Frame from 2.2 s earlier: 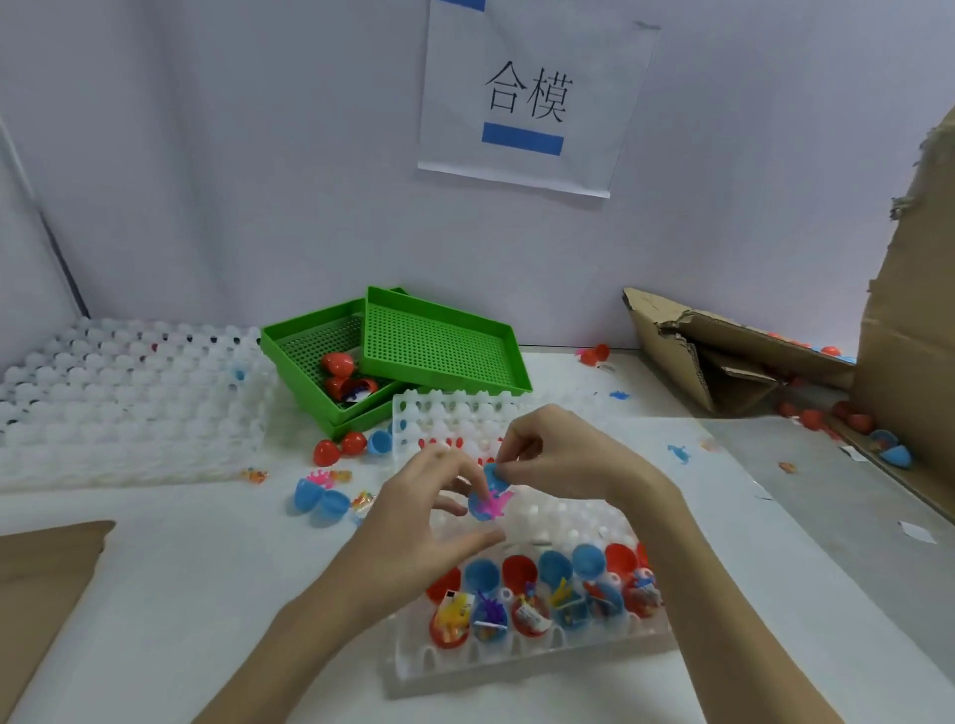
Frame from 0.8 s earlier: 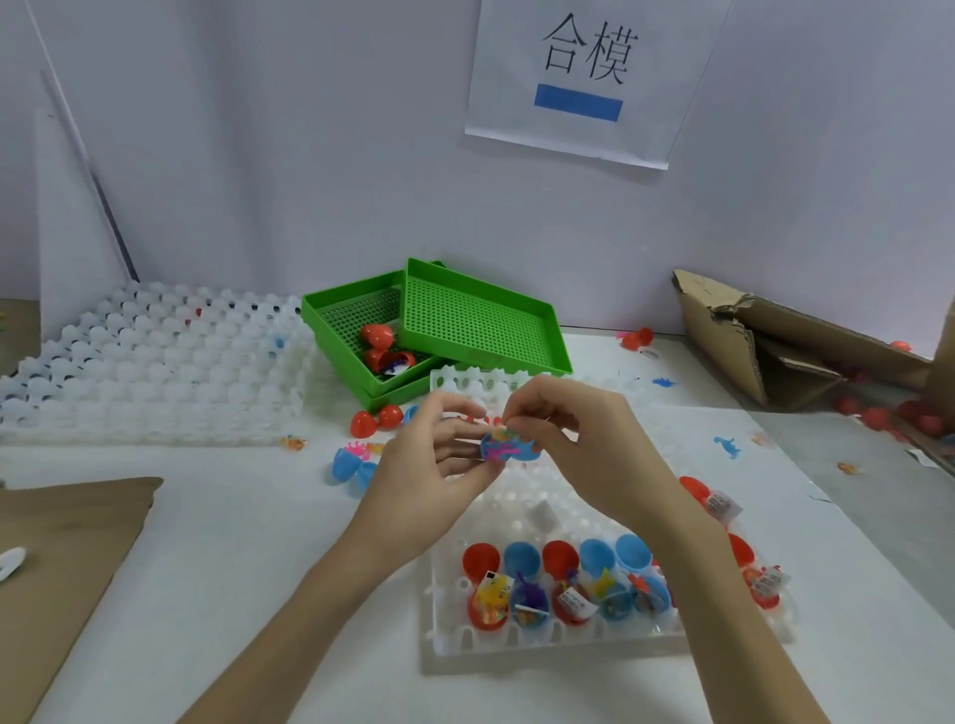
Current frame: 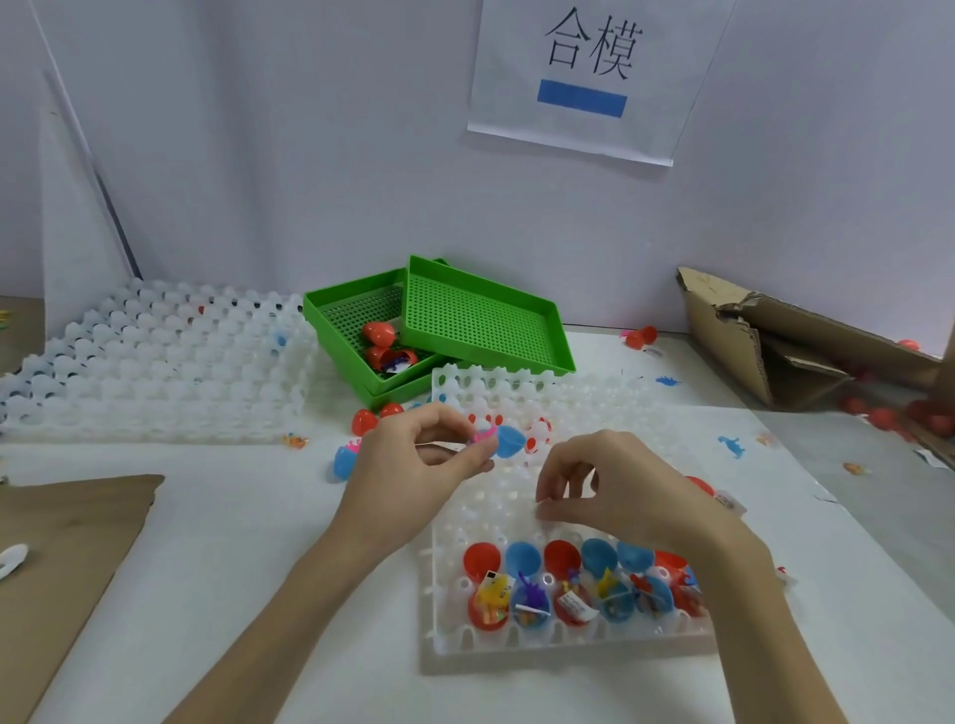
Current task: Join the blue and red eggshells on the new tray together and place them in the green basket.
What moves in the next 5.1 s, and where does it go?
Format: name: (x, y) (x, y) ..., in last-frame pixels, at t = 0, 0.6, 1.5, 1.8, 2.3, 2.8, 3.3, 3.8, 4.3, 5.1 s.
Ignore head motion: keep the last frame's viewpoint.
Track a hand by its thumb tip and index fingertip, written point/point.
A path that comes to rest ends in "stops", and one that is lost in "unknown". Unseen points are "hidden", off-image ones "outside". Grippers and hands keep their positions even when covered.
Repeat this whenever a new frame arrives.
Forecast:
blue plastic eggshell: (500, 440) (512, 459) (511, 456) (512, 455) (515, 423) (487, 432) (491, 421) (501, 412) (494, 412) (496, 417)
small folded white paper slip: (545, 512) (506, 444) (502, 449) (503, 446) (496, 428) hidden hidden hidden hidden hidden
left hand: (494, 440)/(478, 444) (517, 474)/(493, 455) (517, 466)/(501, 439) (514, 458)/(499, 446) (504, 440)/(490, 439) (487, 445)/(478, 438) (476, 428)/(475, 410) (486, 424)/(493, 404) (494, 431)/(482, 394) (500, 438)/(491, 409)
right hand: (536, 511)/(541, 504) (512, 445)/(517, 441) (518, 442)/(510, 445) (525, 438)/(506, 446) (540, 425)/(521, 407) (513, 434)/(485, 413) (512, 435)/(492, 402) (519, 416)/(509, 390) (513, 420)/(503, 391) (480, 451)/(491, 392)

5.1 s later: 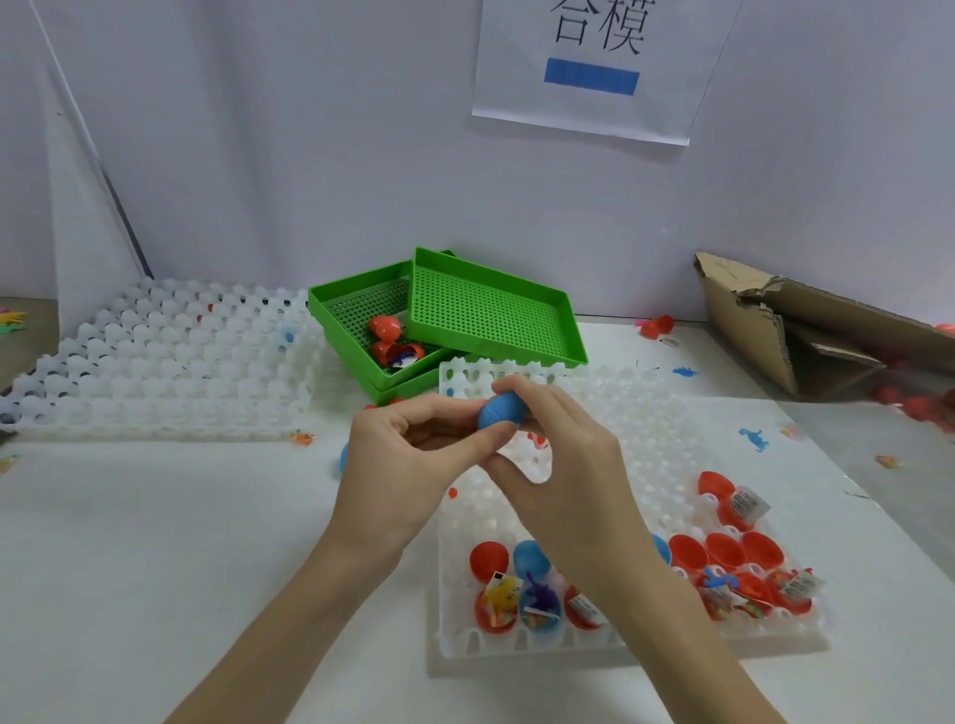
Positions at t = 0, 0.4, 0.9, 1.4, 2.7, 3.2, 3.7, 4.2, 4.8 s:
blue plastic eggshell: (501, 412) (513, 408) (502, 406) (508, 404) (514, 411) (508, 412) (526, 396) stops
left hand: (506, 434)/(497, 404) (496, 402)/(503, 400) (493, 402)/(514, 396) (499, 400)/(517, 386) (524, 429)/(523, 398) (521, 431)/(517, 395) (482, 389)/(511, 397) (527, 421)/(519, 361) (508, 416)/(528, 364)
right hand: (486, 447)/(497, 386) (500, 428)/(502, 378) (485, 437)/(486, 352) (497, 409)/(480, 384) (504, 440)/(512, 373) (501, 440)/(504, 368) (513, 410)/(510, 354) (524, 397)/(477, 349) (524, 400)/(477, 360)

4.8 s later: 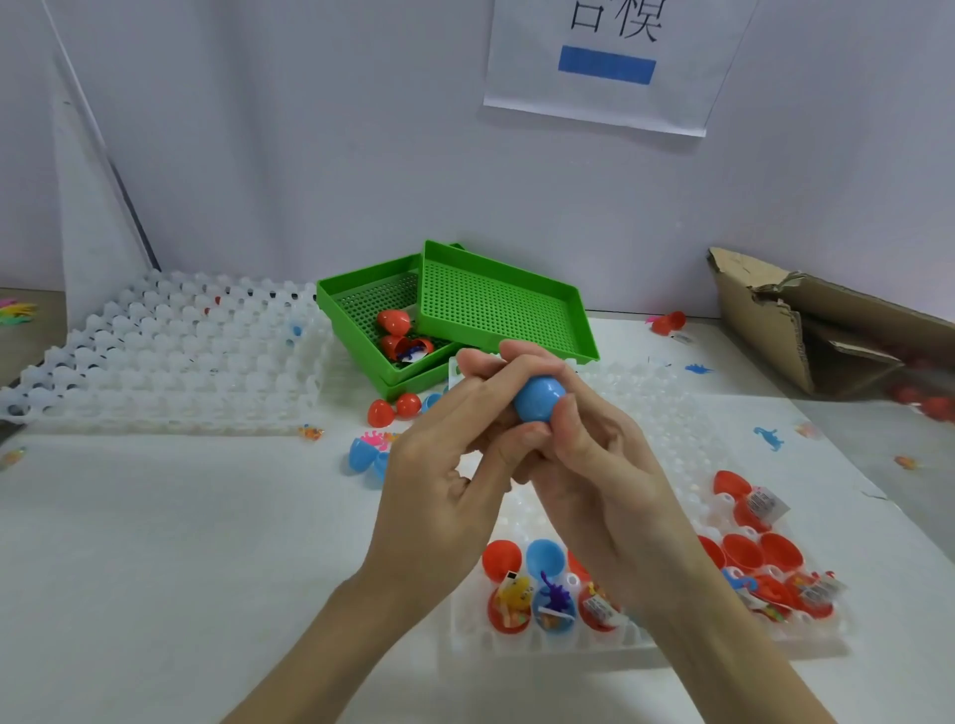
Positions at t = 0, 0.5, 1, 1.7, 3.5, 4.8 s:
blue plastic eggshell: (540, 399) (511, 401) (523, 401) (499, 404) hidden hidden
red plastic eggshell: (740, 497) (740, 497) (740, 497) (740, 497) (740, 497) (543, 474)
left hand: (525, 412)/(547, 359) (498, 386)/(531, 366) (494, 379)/(534, 369) (474, 380)/(540, 405) (427, 361)/(492, 431) (577, 495)/(540, 461)
right hand: (542, 396)/(493, 354) (496, 430)/(502, 351) (523, 410)/(513, 355) (487, 431)/(507, 359) (730, 274)/(713, 272) (553, 455)/(549, 462)

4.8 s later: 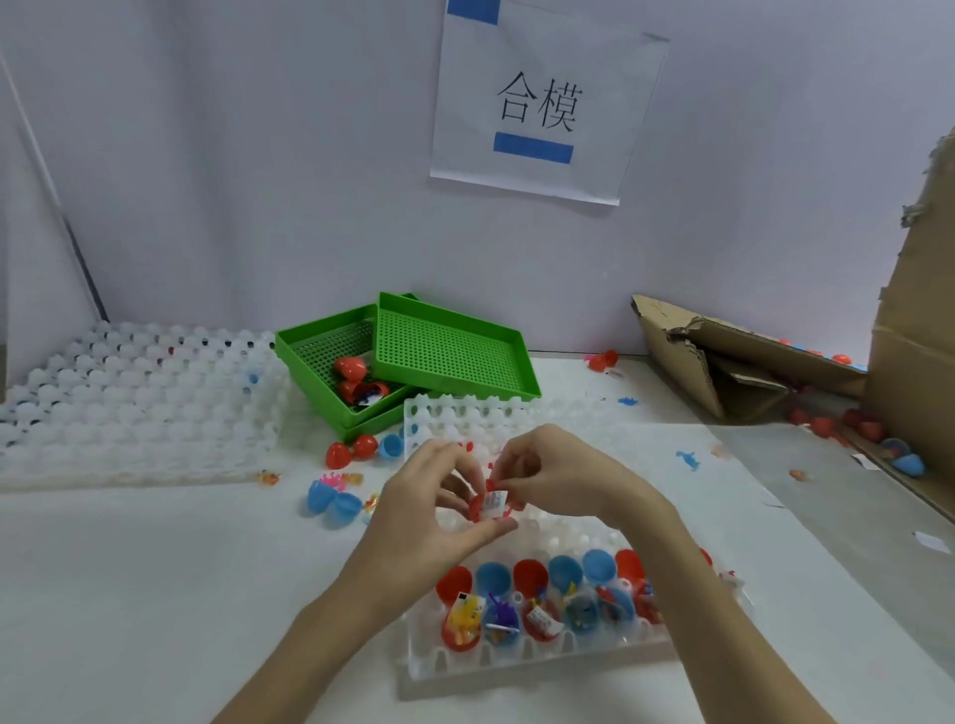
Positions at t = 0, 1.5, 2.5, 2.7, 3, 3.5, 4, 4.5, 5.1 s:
red plastic eggshell: (491, 503) (462, 441) (455, 432) (453, 435) (457, 436) (458, 432) (452, 430) (469, 438) (469, 440)
left hand: (518, 518)/(484, 490) (461, 461)/(451, 428) (455, 441)/(449, 418) (448, 440)/(446, 427) (451, 449)/(450, 431) (459, 454)/(445, 415) (454, 446)/(440, 411) (469, 456)/(459, 432) (468, 448)/(460, 432)
right hand: (499, 485)/(495, 491) (477, 441)/(468, 419) (474, 434)/(462, 408) (475, 432)/(461, 410) (470, 436)/(459, 418) (473, 434)/(462, 409) (478, 453)/(454, 400) (452, 464)/(460, 414) (454, 461)/(465, 415)

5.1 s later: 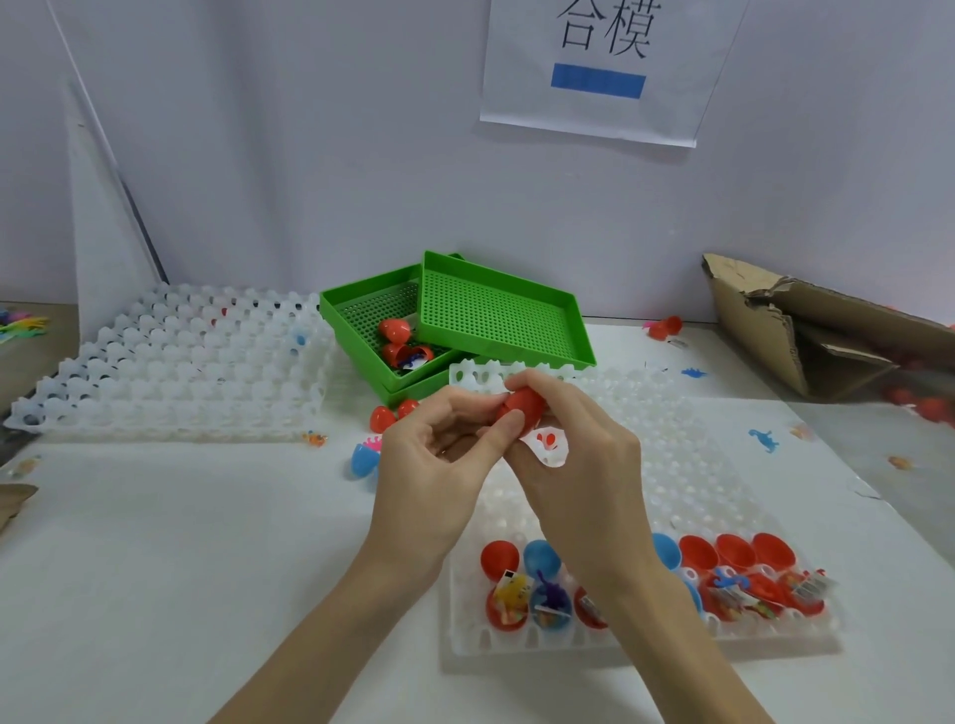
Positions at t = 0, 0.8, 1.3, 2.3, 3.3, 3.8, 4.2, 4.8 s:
red plastic eggshell: (521, 409) (524, 410) (525, 414) (522, 412) (374, 309) stops
red plastic eggshell: (504, 584) (504, 584) (504, 584) (504, 584) (504, 584) (504, 587) (519, 460) (534, 426)
left hand: (518, 418)/(510, 400) (507, 423)/(516, 410) (511, 421)/(512, 408) (512, 425)/(513, 411) (388, 301)/(368, 296) (402, 368)/(410, 371) (526, 433)/(512, 417) (526, 440)/(523, 405)
right hand: (503, 431)/(515, 381) (501, 433)/(517, 374) (495, 437)/(515, 379) (505, 429)/(509, 383) (575, 397)/(555, 379) (486, 543)/(494, 532) (533, 437)/(545, 449) (557, 421)/(562, 432)

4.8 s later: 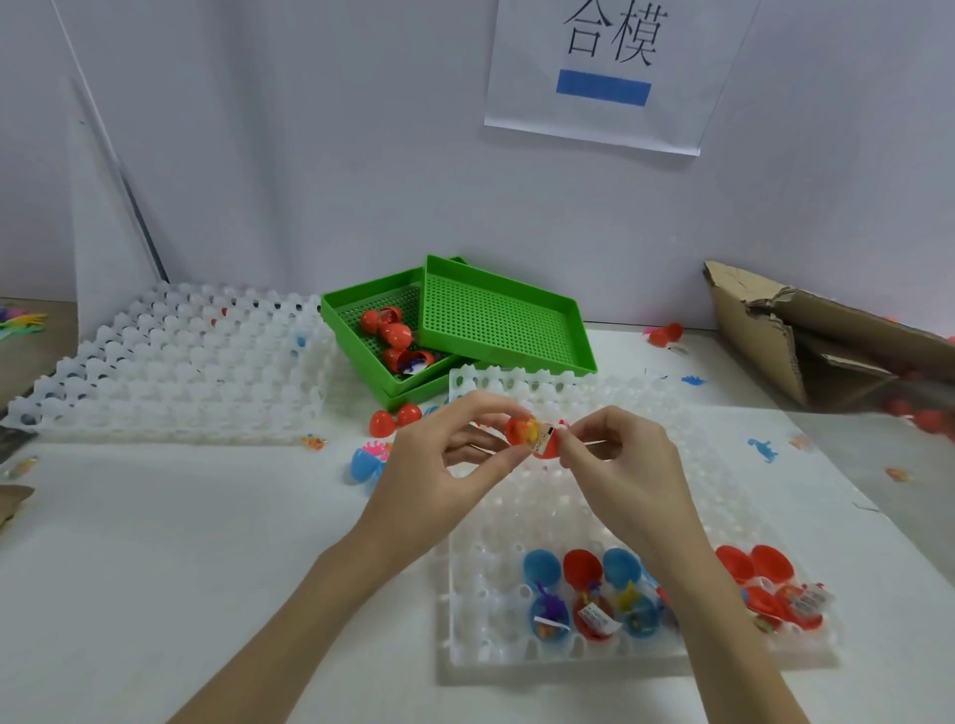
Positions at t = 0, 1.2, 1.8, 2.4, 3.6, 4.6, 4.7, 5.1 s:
red plastic eggshell: (536, 436) (513, 410) (505, 402) (514, 402) (498, 398) (518, 403) (516, 404) (520, 412)
left hand: (527, 450)/(525, 414) (508, 432)/(502, 387) (486, 408)/(494, 378) (503, 428)/(506, 370) (507, 423)/(490, 375) (494, 395)/(520, 404) (496, 397)/(525, 402) (496, 406)/(521, 408)
right hand: (558, 429)/(563, 441) (535, 419)/(525, 395) (527, 412)/(523, 388) (532, 409)/(529, 388) (512, 434)/(505, 379) (515, 413)/(497, 367) (512, 413)/(493, 368) (518, 417)/(504, 381)

